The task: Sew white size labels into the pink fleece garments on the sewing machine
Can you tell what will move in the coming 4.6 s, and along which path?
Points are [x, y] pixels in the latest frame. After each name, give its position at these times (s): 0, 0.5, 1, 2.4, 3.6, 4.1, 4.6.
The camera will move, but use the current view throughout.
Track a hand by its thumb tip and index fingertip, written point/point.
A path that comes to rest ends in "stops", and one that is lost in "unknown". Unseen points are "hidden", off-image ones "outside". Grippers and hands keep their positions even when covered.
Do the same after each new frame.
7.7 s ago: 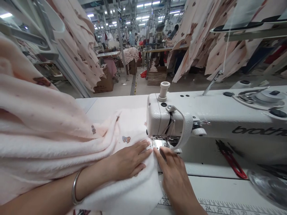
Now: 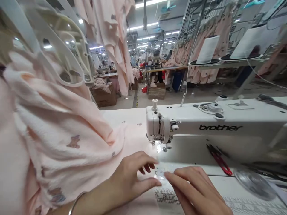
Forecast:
pink fleece garment: hidden [78, 144] [78, 144] [90, 153] [89, 151] [92, 149] [91, 144]
white size label: [161, 176] [160, 173] [154, 163] [155, 162] [155, 162] [155, 162] [152, 149]
left hand: [161, 184]/[159, 168] [159, 169]/[153, 172] [150, 156]/[147, 160] [152, 158]/[151, 161] [151, 187]/[154, 168] [150, 186]/[156, 168] [147, 169]/[152, 155]
right hand: [176, 184]/[165, 178] [166, 170]/[166, 177] [164, 174]/[162, 171] [158, 181]/[158, 168] [159, 181]/[158, 167] [161, 178]/[159, 166] unknown

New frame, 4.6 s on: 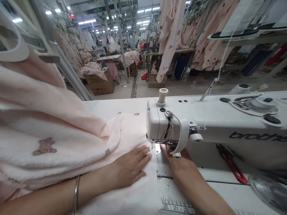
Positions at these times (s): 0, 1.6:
pink fleece garment: [74, 148] [81, 147]
left hand: [146, 174]/[152, 157] [147, 163]/[151, 149]

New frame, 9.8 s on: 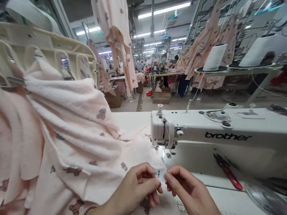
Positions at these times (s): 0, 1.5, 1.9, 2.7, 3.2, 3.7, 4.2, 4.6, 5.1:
pink fleece garment: [83, 149] [102, 149] [103, 149] [102, 148] stops
white size label: [160, 175] [159, 163] [159, 162] [160, 162] [160, 160] [160, 161] [160, 161] [158, 156] [158, 157]
left hand: [161, 182]/[155, 184] [159, 158]/[155, 161] [159, 159]/[156, 161] [159, 159]/[156, 162] [152, 180]/[160, 167] [150, 178]/[160, 167] [150, 180]/[159, 167] [148, 174]/[158, 163] [147, 172]/[157, 162]
right hand: [165, 171]/[166, 182] [166, 178]/[166, 166] stops

